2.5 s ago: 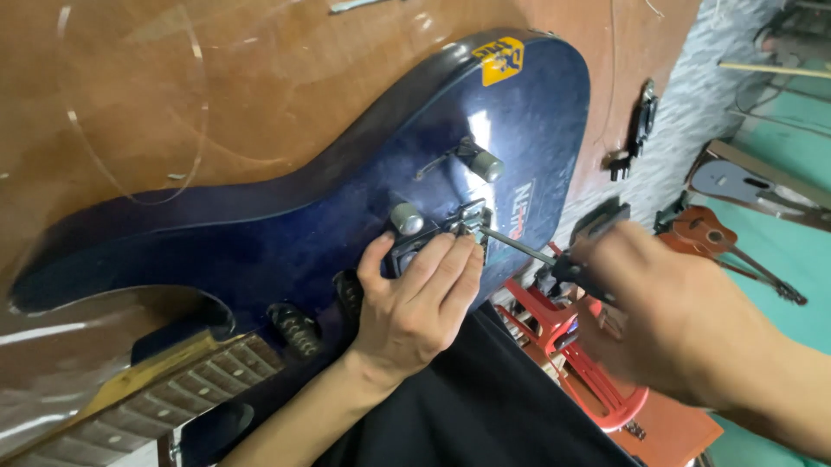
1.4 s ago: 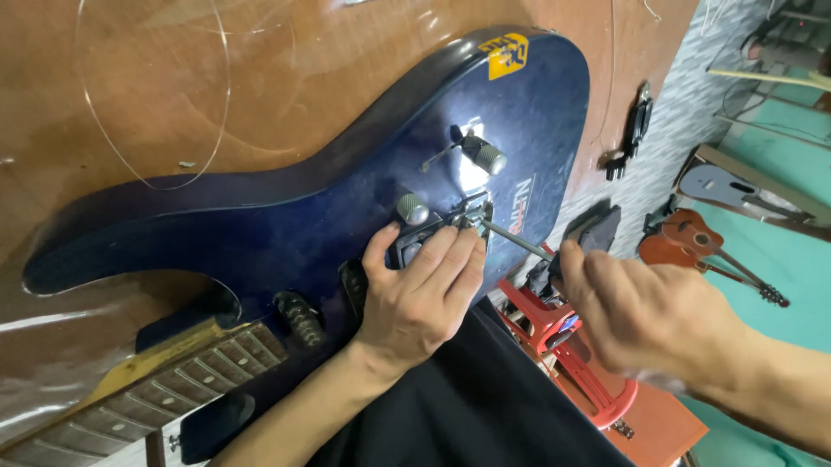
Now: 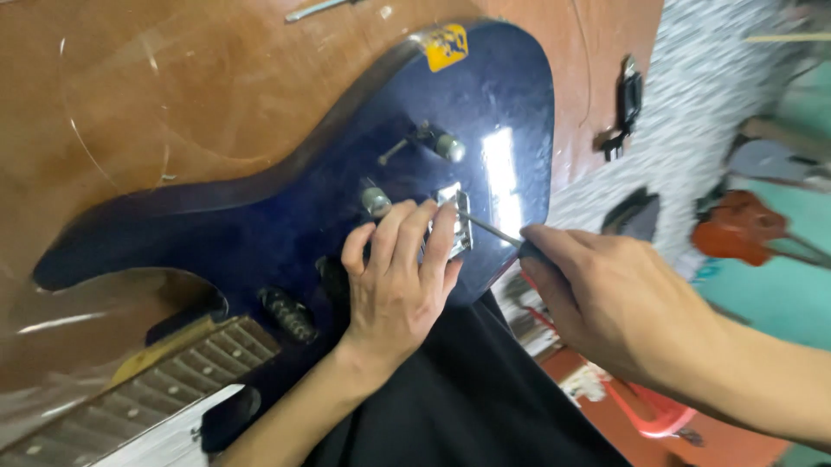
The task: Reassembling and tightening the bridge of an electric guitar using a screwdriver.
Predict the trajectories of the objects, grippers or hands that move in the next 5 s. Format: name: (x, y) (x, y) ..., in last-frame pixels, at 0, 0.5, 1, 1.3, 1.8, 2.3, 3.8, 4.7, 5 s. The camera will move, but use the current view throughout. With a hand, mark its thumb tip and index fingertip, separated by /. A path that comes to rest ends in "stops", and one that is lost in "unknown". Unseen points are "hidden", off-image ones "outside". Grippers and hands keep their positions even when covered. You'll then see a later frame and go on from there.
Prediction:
black-handled screwdriver: (530, 250) (545, 249) (547, 248) (522, 255) (525, 255) (516, 259) (534, 250) (519, 244) (534, 254)
left hand: (452, 245)/(447, 214) (395, 285)/(468, 187) (436, 270)/(474, 186) (440, 261)/(468, 182) (464, 250)/(468, 183) (453, 232)/(469, 180) (443, 230)/(477, 181) (454, 217)/(464, 182) (452, 217)/(459, 178)
right hand: (524, 275)/(525, 245) (579, 271)/(542, 240) (570, 275)/(534, 239) (549, 278)/(527, 239) (529, 294)/(536, 251) (539, 276)/(531, 244) (523, 270)/(542, 231) (510, 238)/(531, 282) (517, 242)/(506, 273)

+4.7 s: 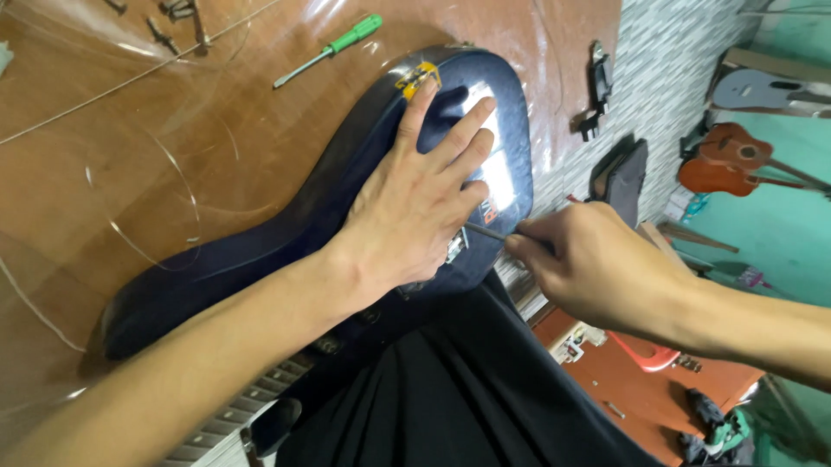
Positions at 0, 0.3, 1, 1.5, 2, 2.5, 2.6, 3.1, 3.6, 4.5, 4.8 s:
black-handled screwdriver: (522, 243) (537, 252) (531, 248) (527, 257) (535, 250) (534, 252) (531, 250) (533, 245) (538, 253) (530, 251) (537, 233)
left hand: (461, 223)/(466, 189) (459, 223)/(461, 186) (457, 219)/(466, 195) (447, 224)/(464, 194) (455, 223)/(468, 190) (456, 227)/(468, 193) (454, 227)/(469, 194) (460, 225)/(461, 199) (463, 218)/(448, 203) (438, 263)/(437, 252) (464, 263)/(432, 233)
right hand: (514, 239)/(536, 275) (520, 243)/(513, 271) (530, 269)/(528, 226) (547, 252)/(558, 287) (521, 259)/(551, 277) (517, 264)/(545, 271) (517, 264)/(536, 258) (524, 264)/(545, 254) (542, 262)/(521, 256) (550, 280)/(562, 236) (559, 260)/(576, 212)

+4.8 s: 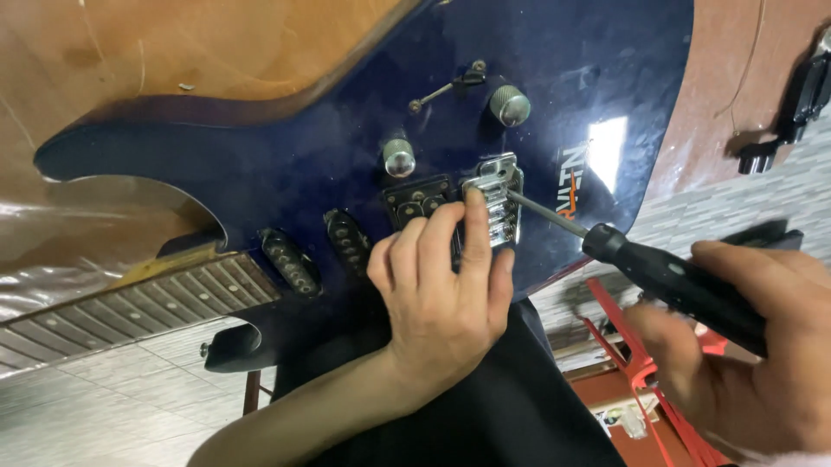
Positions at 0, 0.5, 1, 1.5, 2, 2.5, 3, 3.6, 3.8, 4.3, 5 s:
black-handled screwdriver: (626, 257) (617, 261) (619, 263) (630, 256) (651, 265) (624, 274) (685, 265) (639, 245) (664, 233) (683, 233) (632, 280)
left hand: (505, 252)/(477, 199) (516, 251)/(478, 204) (490, 208)/(499, 220) (485, 197)/(492, 217) (455, 195)/(482, 215) (476, 200)/(494, 214) (503, 192)/(503, 203) (482, 185)/(490, 201) (489, 185)/(495, 200) (499, 193)/(502, 208) (511, 199)/(500, 200)
right hand: (645, 305)/(703, 248) (619, 327)/(674, 251) (629, 314)/(677, 260) (646, 341)/(688, 262) (692, 331)/(727, 274) (627, 341)/(682, 290) (730, 288)/(803, 291) (662, 260)/(716, 309) (707, 231)/(795, 263) (741, 242)/(812, 250) (658, 319)/(690, 350)

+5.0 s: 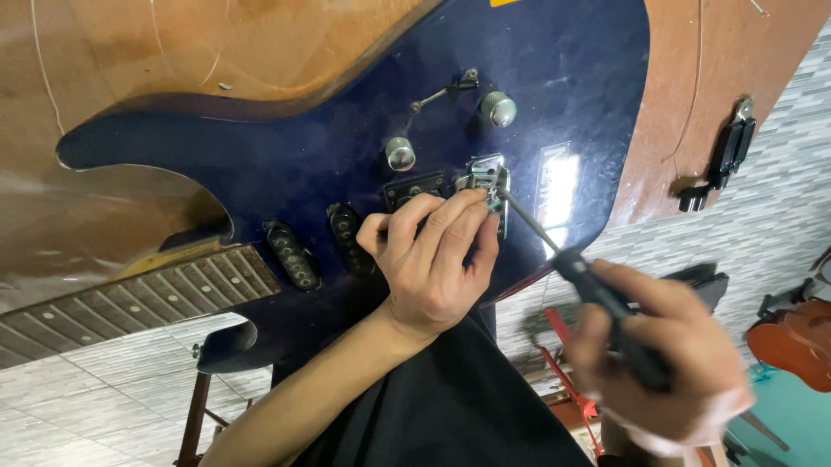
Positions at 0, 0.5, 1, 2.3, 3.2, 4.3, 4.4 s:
black-handled screwdriver: (584, 282) (626, 220) (625, 213) (574, 286) (572, 275) (595, 251) (599, 253)
left hand: (492, 208)/(482, 210) (490, 208)/(480, 221) (492, 205)/(482, 220) (464, 198)/(476, 217) (474, 206)/(473, 217) (478, 200)/(480, 217) (480, 200)/(478, 218)
right hand: (603, 314)/(627, 337) (672, 213)/(712, 218) (677, 207)/(708, 204) (577, 305)/(615, 323) (573, 311)/(613, 291) (603, 283)/(657, 267) (597, 294)/(679, 262)

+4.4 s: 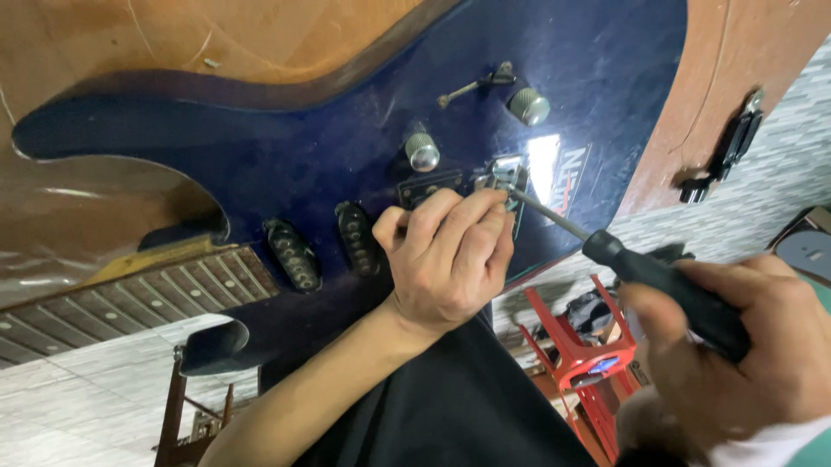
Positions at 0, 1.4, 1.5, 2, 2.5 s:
black-handled screwdriver: (623, 262) (601, 254) (612, 245) (604, 248) (602, 238)
right hand: (621, 305)/(707, 275) (609, 252)/(652, 292) (621, 244)/(659, 315) (608, 255)/(642, 274) (626, 273)/(615, 222)

